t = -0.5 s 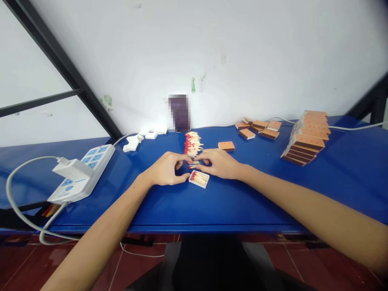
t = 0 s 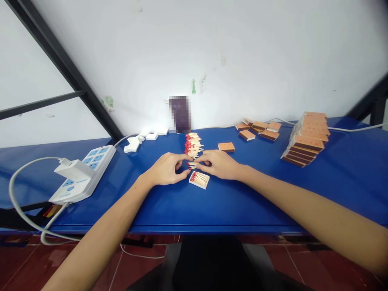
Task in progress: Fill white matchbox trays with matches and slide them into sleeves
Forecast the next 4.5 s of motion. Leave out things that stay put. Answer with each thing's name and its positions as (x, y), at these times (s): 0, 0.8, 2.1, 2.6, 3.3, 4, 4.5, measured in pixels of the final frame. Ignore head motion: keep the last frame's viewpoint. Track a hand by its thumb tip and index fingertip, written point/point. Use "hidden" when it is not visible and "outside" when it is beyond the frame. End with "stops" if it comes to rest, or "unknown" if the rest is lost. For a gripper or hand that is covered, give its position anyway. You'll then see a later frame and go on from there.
small bunch of red-tipped matches: (193, 166) (195, 165) (198, 165) (197, 165) (198, 177) hidden hidden
left hand: (189, 171)/(194, 161) (194, 167)/(195, 167) (196, 167)/(192, 168) (196, 167)/(192, 166) (199, 178)/(195, 181) (197, 182)/(198, 173) (197, 176)/(192, 169)
right hand: (196, 166)/(193, 164) (199, 165)/(197, 165) (200, 167)/(203, 168) (199, 167)/(202, 168) (200, 184)/(211, 187) (204, 168)/(207, 169) (206, 169)/(205, 168)

